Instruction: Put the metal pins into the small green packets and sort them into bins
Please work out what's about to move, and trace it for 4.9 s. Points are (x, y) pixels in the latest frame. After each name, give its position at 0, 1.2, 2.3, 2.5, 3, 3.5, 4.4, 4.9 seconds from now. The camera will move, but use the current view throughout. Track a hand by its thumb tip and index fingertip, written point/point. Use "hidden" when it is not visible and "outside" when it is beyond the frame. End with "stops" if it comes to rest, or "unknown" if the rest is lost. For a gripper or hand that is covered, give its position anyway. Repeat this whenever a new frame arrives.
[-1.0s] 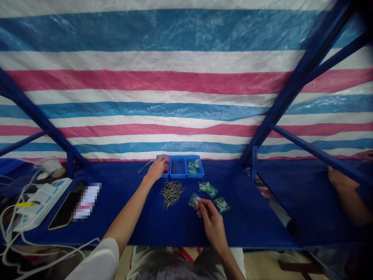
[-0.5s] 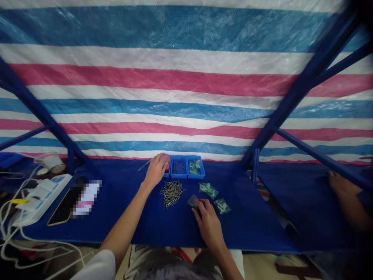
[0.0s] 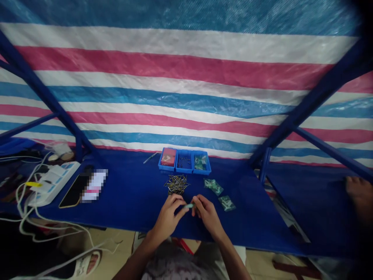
small green packet: (189, 206) (187, 202) (185, 197) (188, 201) stops
left hand: (186, 208)/(188, 207) (185, 203)/(187, 201) (184, 202)/(185, 204) (184, 201)/(184, 206) (183, 201)/(185, 207) (184, 203)/(187, 208) (183, 201)/(185, 204) (180, 205)/(187, 197)
right hand: (194, 197)/(192, 204) (195, 201)/(193, 197) (195, 199)/(193, 203) (191, 204)/(191, 197) (189, 205)/(187, 203) (189, 203)/(187, 203) (189, 204)/(187, 202) (192, 201)/(194, 195)

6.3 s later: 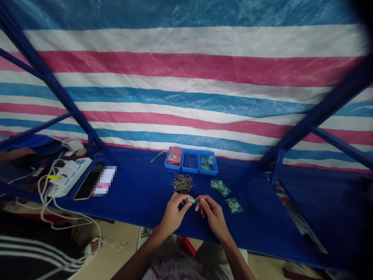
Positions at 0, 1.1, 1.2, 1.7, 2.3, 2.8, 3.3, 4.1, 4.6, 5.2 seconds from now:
small green packet: (193, 201) (193, 202) (193, 202) (192, 199) (193, 203) (190, 202) (194, 201) (200, 186) (207, 161) (207, 161)
small green packet: (216, 184) (216, 184) (216, 184) (216, 184) (216, 184) (216, 184) (216, 184) (216, 184) (216, 185) (201, 195)
left hand: (190, 203)/(192, 199) (186, 200)/(190, 194) (188, 203)/(192, 194) (188, 200)/(187, 208) (189, 207)/(193, 199) (188, 199)/(188, 208) (189, 201)/(192, 199) (186, 196)/(189, 206) (186, 197)/(189, 206) (190, 201)/(190, 195)
right hand: (201, 199)/(197, 200) (198, 201)/(199, 197) (198, 201)/(199, 197) (197, 204)/(198, 195) (197, 202)/(198, 200) (197, 205)/(195, 197) (197, 202)/(198, 196) (206, 191)/(203, 190) (212, 180)/(210, 178) (206, 192)/(202, 190)

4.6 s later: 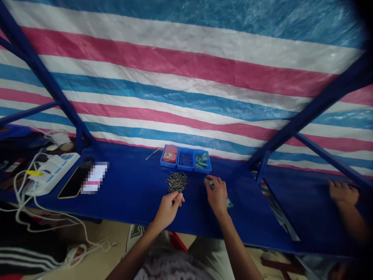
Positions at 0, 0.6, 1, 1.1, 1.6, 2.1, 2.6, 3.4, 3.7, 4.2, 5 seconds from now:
small green packet: (210, 183) (196, 193) (189, 194) (189, 195) (173, 160) (160, 174) (182, 185) (188, 196) stops
left hand: (182, 194)/(184, 203) (186, 198)/(185, 193) (185, 198)/(185, 197) (185, 198)/(185, 197) (170, 158)/(168, 161) (158, 177)/(157, 180) (178, 184)/(175, 180) (184, 195)/(184, 195) (181, 192)/(181, 192) (184, 198)/(186, 191) (184, 194)/(182, 203)
right hand: (206, 178)/(205, 176) (201, 189)/(197, 187) (197, 192)/(195, 192) (199, 192)/(196, 191) (200, 191)/(195, 190) (197, 192)/(194, 189) (191, 197)/(191, 189) (196, 194)/(192, 196) (192, 198)/(189, 193) (194, 195)/(194, 192) (191, 199)/(188, 195)

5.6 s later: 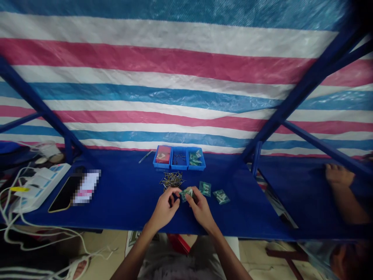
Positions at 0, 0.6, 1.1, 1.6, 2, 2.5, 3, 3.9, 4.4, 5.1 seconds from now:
left hand: (180, 198)/(181, 193) (179, 196)/(179, 191) (179, 196)/(180, 195) (179, 194)/(177, 202) (178, 192)/(177, 202) (177, 192)/(178, 201) (181, 198)/(181, 197) (181, 197)/(182, 193) (178, 194)/(178, 203) (180, 195)/(179, 202)
right hand: (186, 194)/(184, 195) (187, 194)/(190, 194) (187, 196)/(185, 195) (190, 192)/(187, 188) (186, 196)/(184, 197) (186, 195)/(187, 192) (189, 194)/(186, 191) (188, 194)/(187, 194) (184, 199)/(182, 196) (191, 191)/(186, 191)

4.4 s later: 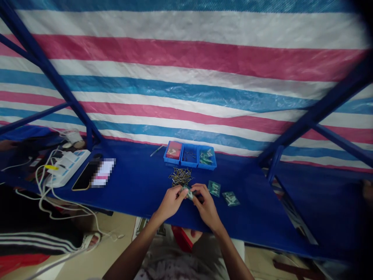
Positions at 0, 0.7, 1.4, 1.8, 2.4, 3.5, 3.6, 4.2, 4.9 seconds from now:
left hand: (187, 189)/(185, 198) (189, 191)/(187, 197) (188, 190)/(186, 196) (189, 194)/(191, 190) (187, 189)/(187, 196) (186, 189)/(187, 185) stops
right hand: (192, 195)/(190, 192) (200, 189)/(195, 188) (196, 192)/(196, 191) (196, 191)/(194, 187) (193, 194)/(193, 191) (196, 190)/(197, 189) stops

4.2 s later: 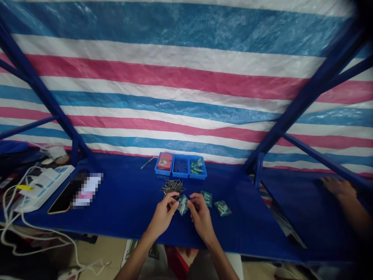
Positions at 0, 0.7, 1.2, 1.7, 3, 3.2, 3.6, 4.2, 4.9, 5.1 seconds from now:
small green packet: (182, 205) (184, 205) (189, 197) (196, 168) stops
pile of metal pins: (173, 187) (173, 187) (173, 187) (173, 187) (180, 188) (179, 188) (179, 187) (177, 190) stops
left hand: (178, 202)/(180, 200) (179, 202)/(180, 199) (176, 201)/(178, 196) (177, 202)/(180, 201) (183, 193)/(183, 183) (182, 193)/(182, 181) (181, 193)/(179, 181) (181, 196)/(181, 181) (180, 195)/(183, 185) (179, 194)/(182, 187)
right hand: (190, 202)/(189, 200) (190, 202)/(188, 200) (192, 198)/(191, 198) (199, 180)/(199, 179) (190, 185)/(185, 181) (188, 187)/(182, 182) (188, 188)/(182, 182) (183, 188)/(180, 185) (187, 187)/(179, 180) (184, 190)/(179, 185)

